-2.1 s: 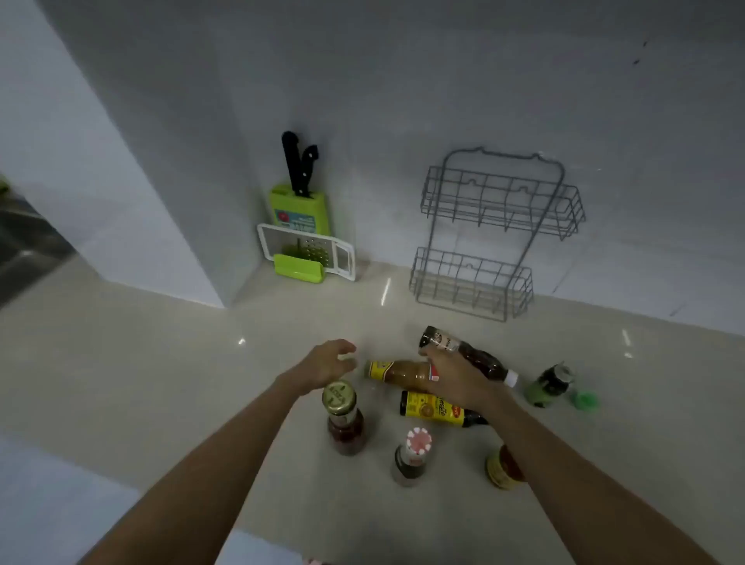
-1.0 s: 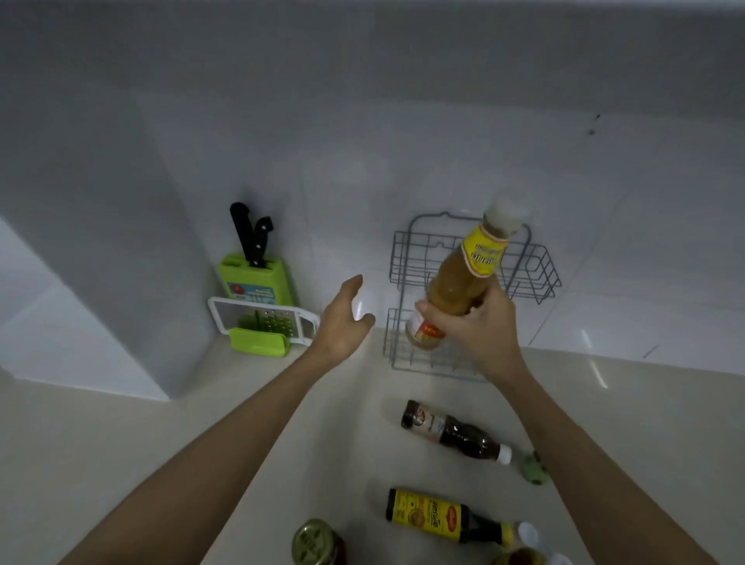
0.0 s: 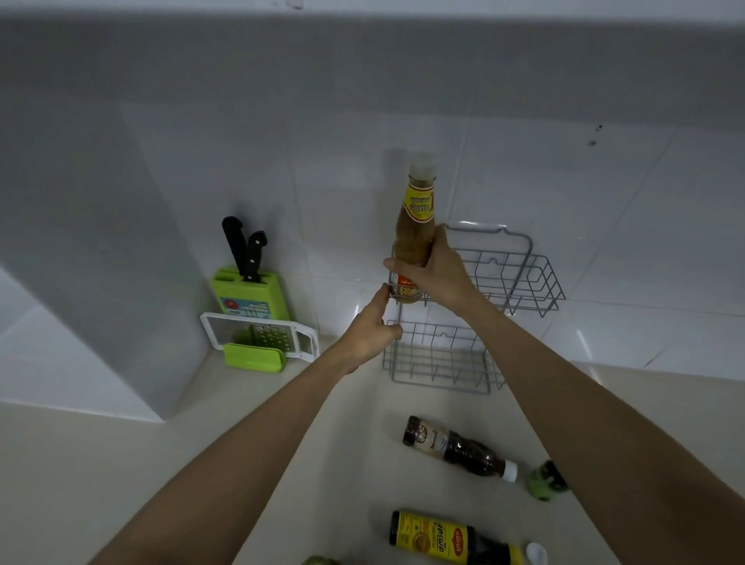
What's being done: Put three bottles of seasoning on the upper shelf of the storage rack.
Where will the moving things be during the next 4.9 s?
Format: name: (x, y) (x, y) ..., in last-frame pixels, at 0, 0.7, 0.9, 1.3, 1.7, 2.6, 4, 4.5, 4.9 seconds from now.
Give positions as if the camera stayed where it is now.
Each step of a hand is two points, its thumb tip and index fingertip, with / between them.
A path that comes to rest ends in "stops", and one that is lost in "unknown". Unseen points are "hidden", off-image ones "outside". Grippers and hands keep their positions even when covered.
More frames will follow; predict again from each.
dark sauce bottle with white cap: (459, 448) (443, 432) (454, 409) (480, 322) (498, 210) (448, 244) stops
Maggi bottle with yellow cap: (454, 541) (454, 541) (454, 541) (454, 541) (454, 541) (454, 541) (447, 308) (491, 234) (485, 248)
left hand: (400, 331)/(389, 283) (405, 434)/(402, 389) (424, 452)/(431, 417) (451, 384)/(440, 348) (423, 276)/(380, 224) (403, 261)/(395, 231) (440, 369)/(433, 340) (429, 290)/(395, 237) (421, 301)/(399, 239)
right hand: (385, 258)/(413, 234) (469, 449)/(457, 423) (476, 420)/(453, 382) (476, 327)/(501, 271) (469, 208)/(516, 175) (426, 249)/(449, 227) (437, 332)/(450, 305) (483, 255)/(493, 237) (477, 271)/(488, 255)

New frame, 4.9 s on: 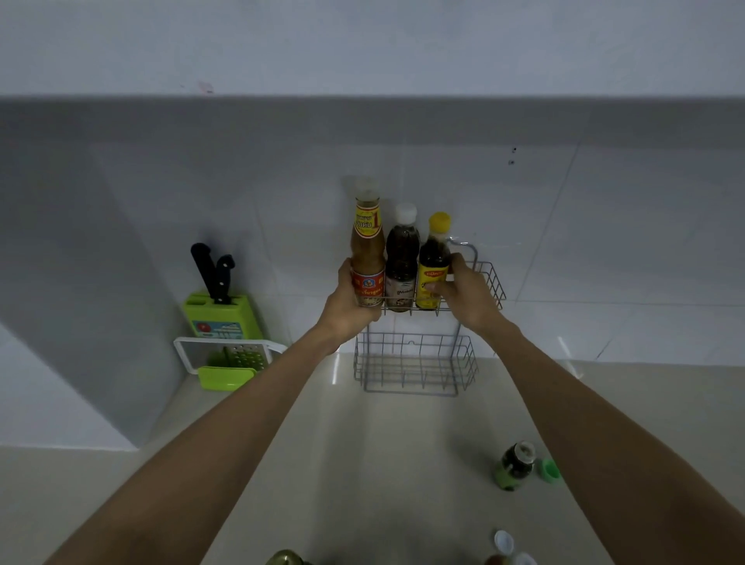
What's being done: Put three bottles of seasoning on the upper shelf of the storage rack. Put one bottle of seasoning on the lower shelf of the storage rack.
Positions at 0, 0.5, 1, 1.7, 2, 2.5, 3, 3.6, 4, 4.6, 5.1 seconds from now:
red sauce bottle with gold cap: (286, 559) (286, 559) (286, 559) outside outside outside outside outside outside (292, 530) (333, 418)
left hand: (378, 313)/(357, 259) (372, 317)/(353, 259) (344, 339)/(344, 292) outside outside/(311, 559) outside/(308, 546) outside/(310, 550) (322, 552)/(317, 542) outside (331, 501)/(325, 484) (368, 464)/(344, 422)
right hand: (429, 284)/(438, 270) (421, 289)/(436, 275) (434, 306)/(450, 272) outside/(281, 562) outside/(263, 542) (299, 488)/(248, 479) (304, 485)/(261, 470) (301, 491)/(305, 458) (299, 524)/(308, 469) (277, 456)/(302, 444) (311, 398)/(334, 360)

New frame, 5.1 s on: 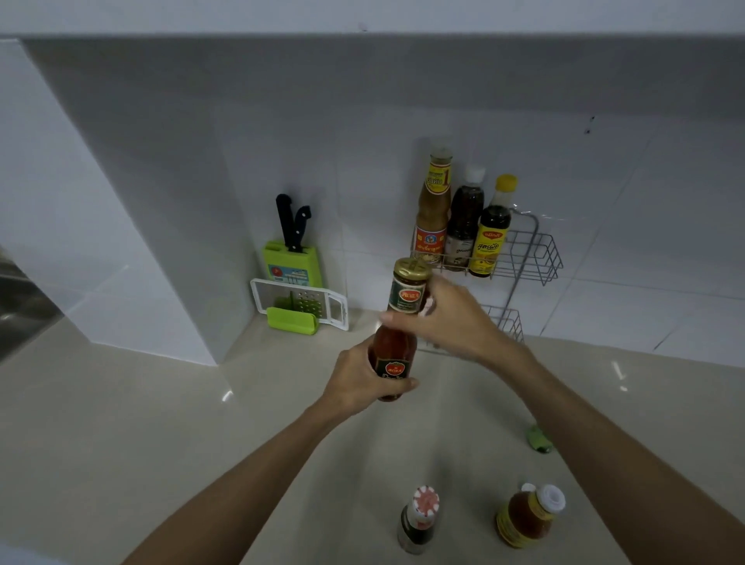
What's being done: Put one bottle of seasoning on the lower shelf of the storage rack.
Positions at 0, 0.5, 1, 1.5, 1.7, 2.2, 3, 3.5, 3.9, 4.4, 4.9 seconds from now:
red sauce bottle with gold cap: (398, 332) (441, 304) (427, 303) (421, 305) stops
dark sauce bottle with red-and-white cap: (418, 521) hidden hidden hidden hidden hidden (408, 468) (422, 475) (418, 462) (405, 439) (454, 346)
left hand: (419, 384)/(400, 350) (410, 351)/(396, 315) (406, 343)/(405, 316) (404, 347)/(402, 319) (393, 360)/(390, 332) (376, 506)/(416, 466) (438, 470)/(433, 470) (452, 487)/(453, 480) (449, 458)/(449, 459) (443, 430)/(432, 431) (453, 434)/(455, 398)
right hand: (382, 312)/(401, 289) (426, 311)/(440, 295) (415, 306)/(426, 295) (410, 300)/(426, 290) (421, 312)/(431, 293) (396, 466)/(407, 458) (441, 419)/(412, 394) (445, 409)/(448, 393) (433, 358)/(465, 374) (426, 362)/(448, 375) (445, 271)/(456, 287)

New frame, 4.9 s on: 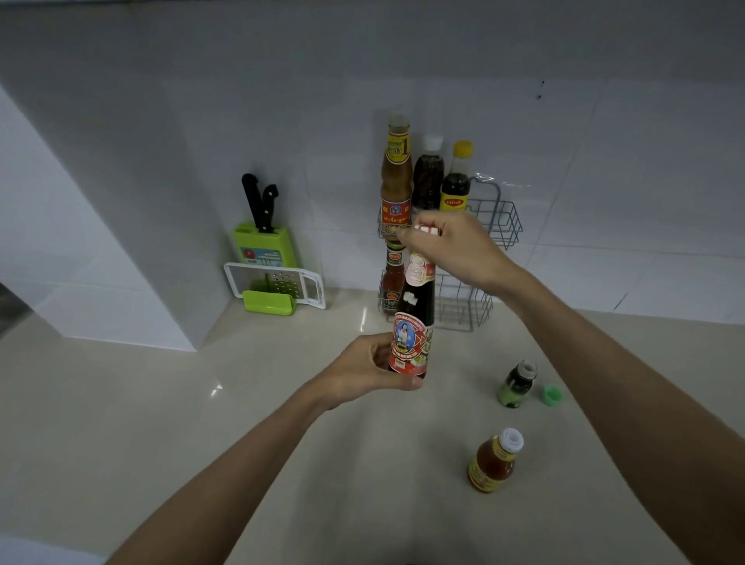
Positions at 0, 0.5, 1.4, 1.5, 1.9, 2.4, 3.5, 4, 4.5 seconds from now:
dark sauce bottle with red-and-white cap: (414, 305) (440, 279) (417, 282) stops
chili sauce bottle with yellow label: (494, 461) (494, 461) (494, 461) (494, 461) (494, 461) (494, 460) (476, 415) (477, 413) (471, 425)
white bottle cap: (499, 442) (499, 442) (499, 442) (499, 442) (499, 442) hidden (512, 357) (513, 351) (509, 366)
left hand: (418, 388)/(420, 356) (406, 325)/(387, 285) (396, 307)/(388, 276) (393, 309)/(387, 276) (396, 358)/(401, 325) (498, 479)/(500, 433) (493, 419)/(509, 414) (493, 413)/(512, 412) (496, 425)/(498, 420)
right hand: (400, 232)/(413, 248) (423, 291)/(437, 277) (408, 287)/(421, 281) (410, 285)/(423, 278) (484, 350)/(466, 335) (508, 452)/(496, 442) (526, 352)/(499, 340) (529, 351)/(503, 333) (508, 355)/(514, 360)

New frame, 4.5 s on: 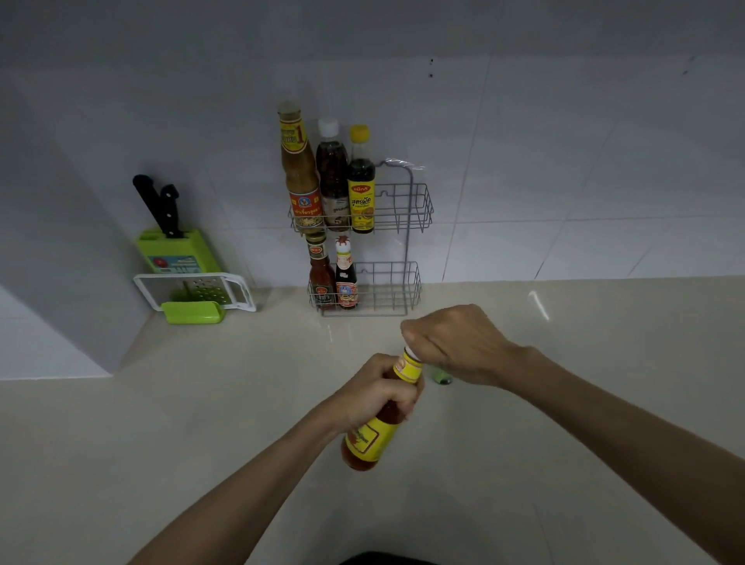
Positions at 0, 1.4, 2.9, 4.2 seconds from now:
chili sauce bottle with yellow label: (382, 414) (394, 281) (370, 272) (370, 272)
white bottle cap: (412, 350) (412, 242) (369, 243) (369, 243)
small dark bottle with green label: (441, 375) (441, 375) (446, 357) (428, 357)
green bottle cap: hidden hidden (480, 364) (451, 328)
left hand: (407, 409)/(409, 405) (383, 347)/(362, 296) (449, 377)/(436, 338) (440, 371)/(449, 351)
right hand: (409, 340)/(416, 343) (380, 286)/(394, 268) (477, 380)/(472, 357) (440, 328)/(436, 309)

